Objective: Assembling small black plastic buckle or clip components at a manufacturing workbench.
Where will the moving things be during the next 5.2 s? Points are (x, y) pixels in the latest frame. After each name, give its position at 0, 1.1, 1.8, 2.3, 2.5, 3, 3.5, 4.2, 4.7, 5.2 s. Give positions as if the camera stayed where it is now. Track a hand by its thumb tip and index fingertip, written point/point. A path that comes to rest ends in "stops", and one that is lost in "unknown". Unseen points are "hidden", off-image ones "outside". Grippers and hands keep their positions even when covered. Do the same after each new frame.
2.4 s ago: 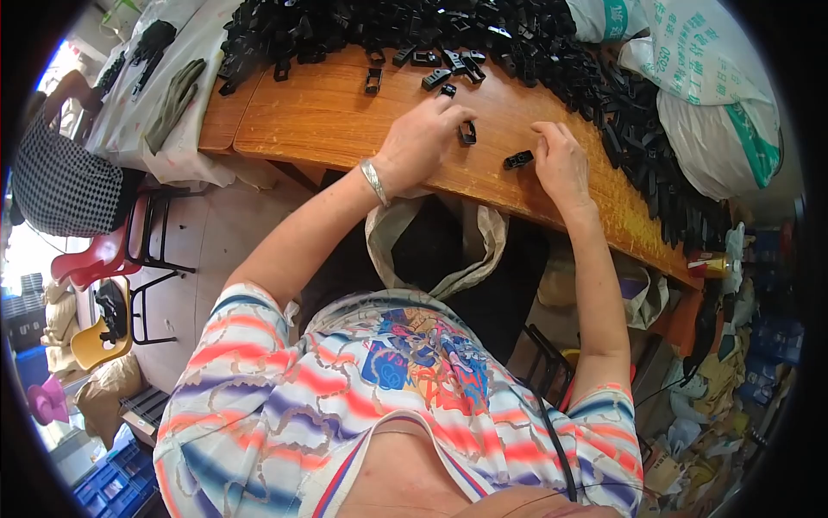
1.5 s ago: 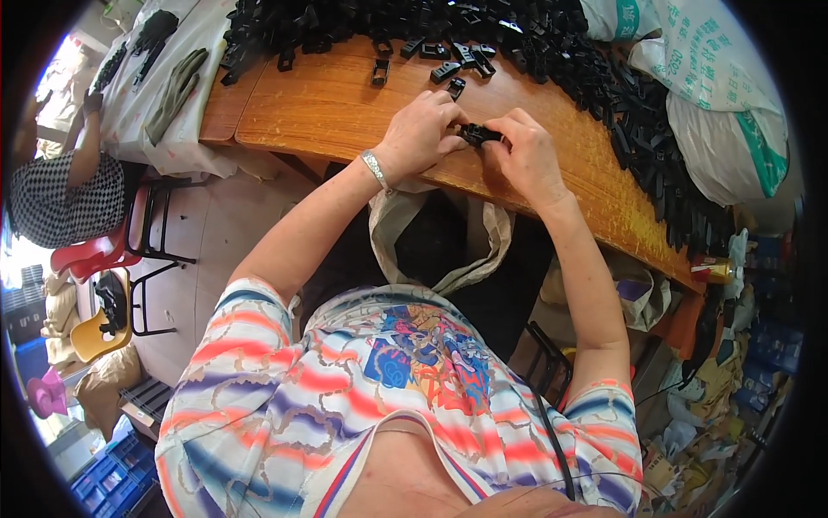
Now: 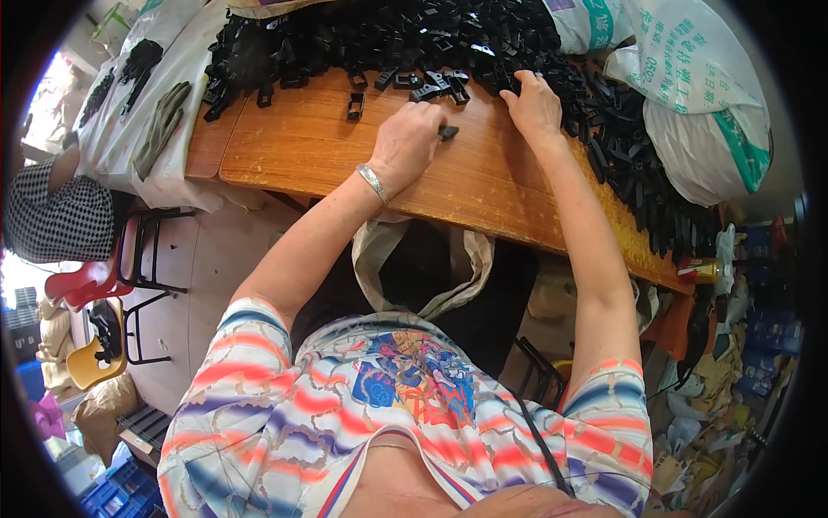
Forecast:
black plastic buckle frame: (448, 132) (441, 158) (434, 155) (430, 157) (433, 181) hidden hidden hidden hidden hidden
black plastic buckle insert: (512, 85) (470, 147) (450, 153) hidden hidden hidden hidden hidden hidden hidden
black plastic buckle frame: (354, 106) (354, 106) (354, 106) (354, 106) (358, 108) (365, 112) (446, 153) (453, 157) (446, 153) (445, 200)
black plastic buckle insert: hidden (503, 110) (503, 110) (503, 110) (503, 110) (503, 110) (490, 124) (472, 142) (458, 155) hidden
left hand: (437, 132)/(434, 124) (439, 174)/(430, 153) (434, 166)/(428, 147) (431, 161)/(430, 143) (392, 137)/(395, 115) (355, 116)/(366, 104) (444, 164)/(444, 144) (462, 141)/(461, 131) (437, 161)/(435, 144) (428, 157)/(432, 145)
right hand: (506, 90)/(516, 74) (470, 159)/(471, 140) (453, 160)/(447, 142) (454, 169)/(441, 146) (454, 190)/(442, 169) (513, 127)/(513, 117) (492, 124)/(488, 115) (471, 146)/(474, 128) (458, 160)/(460, 142) (458, 210)/(453, 190)

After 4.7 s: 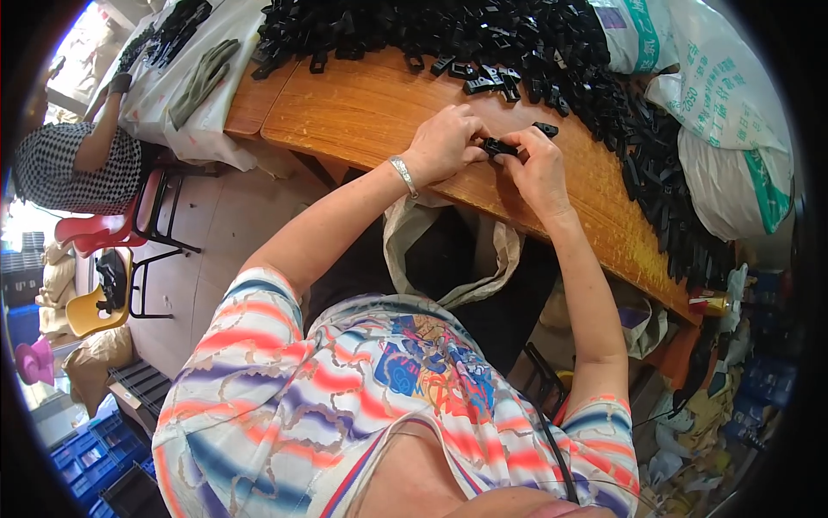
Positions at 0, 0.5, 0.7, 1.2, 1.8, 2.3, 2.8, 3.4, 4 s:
black plastic buckle frame: (493, 146) (487, 191) hidden hidden hidden hidden hidden hidden hidden
black plastic buckle frame: (480, 85) (480, 85) (481, 82) (489, 127) (491, 124) (490, 126) (487, 126) stops
black plastic buckle insert: (545, 128) (545, 128) (545, 128) (536, 127) (559, 154) (550, 162) (554, 171) (498, 127) (493, 128)
left hand: (481, 152)/(481, 136) (474, 147)/(478, 137) (473, 90)/(474, 73) (480, 119)/(479, 116) (480, 120)/(479, 108) (480, 128)/(477, 108) (478, 132)/(476, 114) stops
right hand: (501, 155)/(506, 138) (496, 203)/(494, 182) (499, 215)/(498, 192) (530, 132)/(537, 126) (559, 165)/(559, 142) (561, 151)/(560, 141) (551, 177)/(549, 157) (487, 131)/(491, 117) (500, 132)/(494, 119)

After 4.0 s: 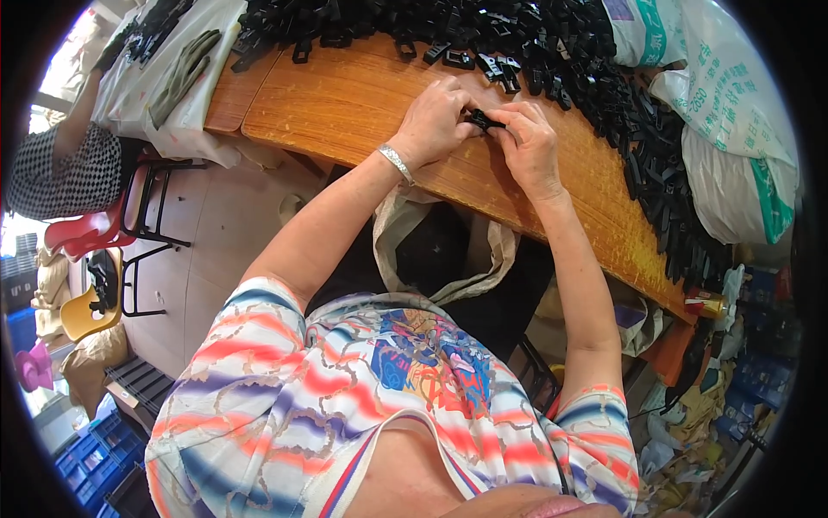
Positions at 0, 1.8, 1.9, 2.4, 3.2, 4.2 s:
black plastic buckle frame: (479, 119) (486, 173) stops
black plastic buckle frame: hidden (492, 119) (492, 118) (490, 122) (485, 124) (487, 152)
left hand: (474, 126)/(469, 110) (488, 118)/(486, 101) (486, 122)/(487, 102) (472, 126)/(472, 108) (479, 126)/(478, 111) (485, 93)/(480, 88)
right hand: (497, 125)/(492, 111) (533, 131)/(537, 118) (534, 134)/(538, 121) (533, 143)/(536, 127) (503, 137)/(500, 118) (528, 102)/(539, 102)

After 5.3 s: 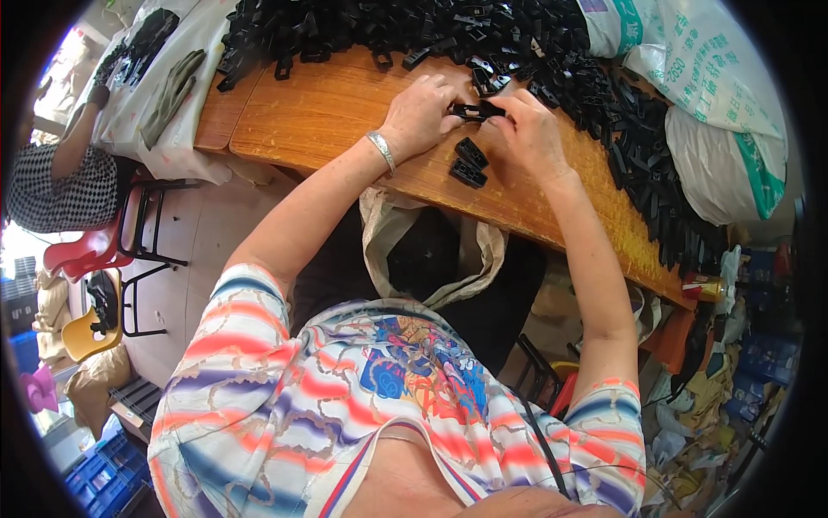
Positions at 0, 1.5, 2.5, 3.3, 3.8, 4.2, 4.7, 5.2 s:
black plastic buckle frame: (467, 111) (489, 139) stops
black plastic buckle frame: hidden (491, 103) (486, 107) (486, 103) (488, 116) (501, 137) stops
black plastic buckle insert: hidden (515, 114) (504, 123) (501, 101) hidden hidden hidden hidden
black plastic buckle frame: hidden hidden hidden hidden hidden (485, 72) (473, 83) (461, 95)
black plastic buckle insert: hidden hidden hidden hidden hidden (519, 94) (481, 76) (497, 101)
left hand: (459, 117)/(456, 104) (478, 106)/(482, 89) (466, 105)/(465, 93) (479, 110)/(476, 95) (474, 115)/(477, 106) (476, 67)/(480, 61) (428, 66)/(425, 54) (459, 92)/(455, 84)
right hand: (496, 117)/(494, 103) (526, 106)/(523, 104) (514, 128)/(507, 115) (503, 107)/(498, 91) (514, 125)/(493, 107) (521, 99)/(521, 84) (484, 84)/(483, 66) (500, 107)/(503, 97)

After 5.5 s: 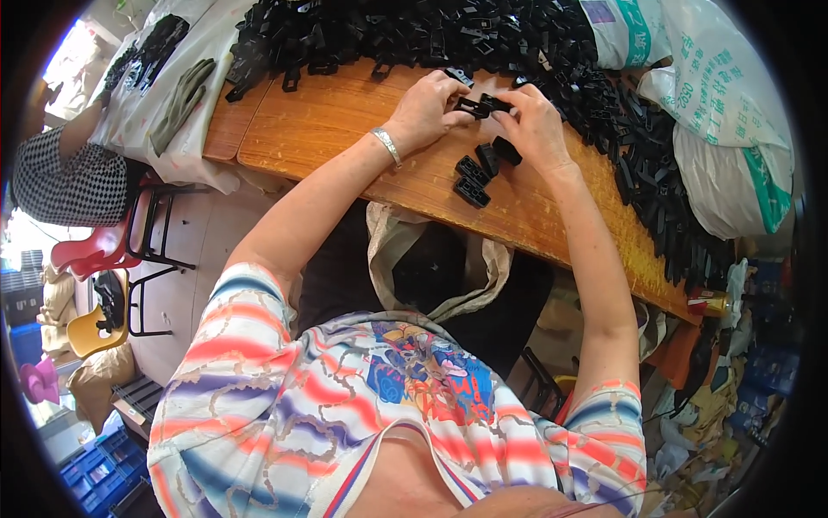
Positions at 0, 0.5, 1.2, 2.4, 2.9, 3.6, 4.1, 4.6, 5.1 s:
black plastic buckle frame: (472, 107) (467, 107) (466, 127) (462, 152) stops
black plastic buckle frame: (459, 78) (459, 78) (459, 78) (481, 105) (482, 112) (471, 113) (480, 145) stops
black plastic buckle frame: hidden hidden hidden hidden hidden hidden hidden (483, 94) (492, 112)
black plastic buckle insert: hidden hidden hidden hidden hidden hidden (529, 97) (530, 123) (535, 134)
left hand: (468, 111)/(466, 94) (464, 112)/(463, 97) (459, 126)/(463, 111) (469, 101)/(480, 85) (465, 113)/(468, 97) (468, 117)/(468, 102) (455, 65)/(467, 56) (469, 93)/(467, 89) (476, 113)/(478, 116)
right hand: (495, 113)/(495, 98) (484, 112)/(477, 99) (484, 125)/(482, 120) (522, 127)/(520, 115) (518, 124)/(522, 114) (484, 126)/(488, 116) (523, 103)/(534, 88) (524, 125)/(529, 111) (546, 124)/(543, 133)

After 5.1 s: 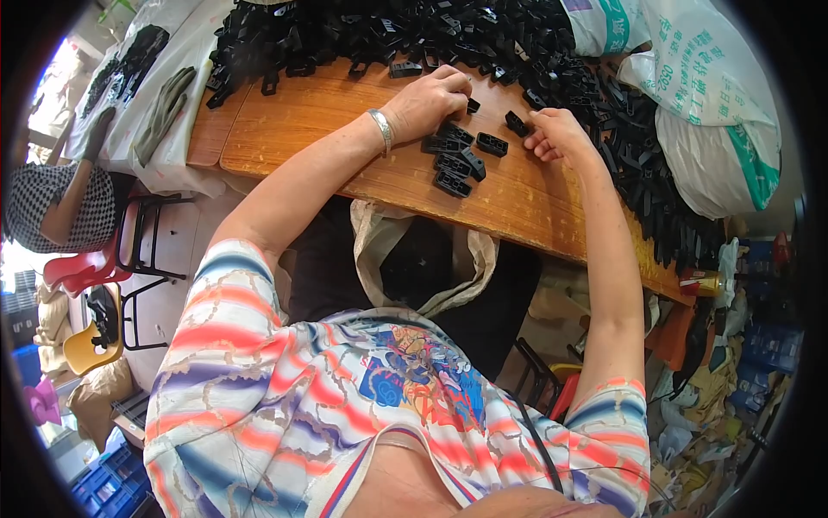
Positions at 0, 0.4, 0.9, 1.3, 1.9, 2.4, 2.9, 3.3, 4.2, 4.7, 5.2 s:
black plastic buckle frame: (471, 105) (462, 102) (463, 104) (458, 102) (458, 117) (470, 131) stops
black plastic buckle insert: (516, 124) (514, 119) (505, 125) (475, 103) hidden hidden hidden hidden hidden hidden hidden
black plastic buckle frame: (405, 69) (405, 69) (405, 69) (405, 69) (405, 69) (433, 85) (450, 95) (453, 96) (452, 100) (465, 116) (465, 116)
black plastic buckle insert: hidden hidden hidden hidden hidden (503, 71) (492, 101) (486, 107) hidden hidden hidden
left hand: (455, 107)/(457, 109) (451, 102)/(463, 89) (452, 105)/(455, 89) (453, 110)/(453, 95) (452, 119)/(457, 105) (424, 78)/(428, 73) (450, 99)/(449, 85) (447, 102)/(444, 89) (446, 105)/(444, 89) (455, 83)/(461, 72) (452, 91)/(446, 83)
right hand: (526, 114)/(523, 123) (507, 122)/(514, 106) (509, 130)/(503, 114) (472, 108)/(470, 93) (480, 117)/(469, 105) (500, 74)/(502, 67) (503, 107)/(497, 98) (492, 115)/(491, 98) (466, 107)/(455, 87) (510, 84)/(509, 77) (497, 92)/(508, 84)

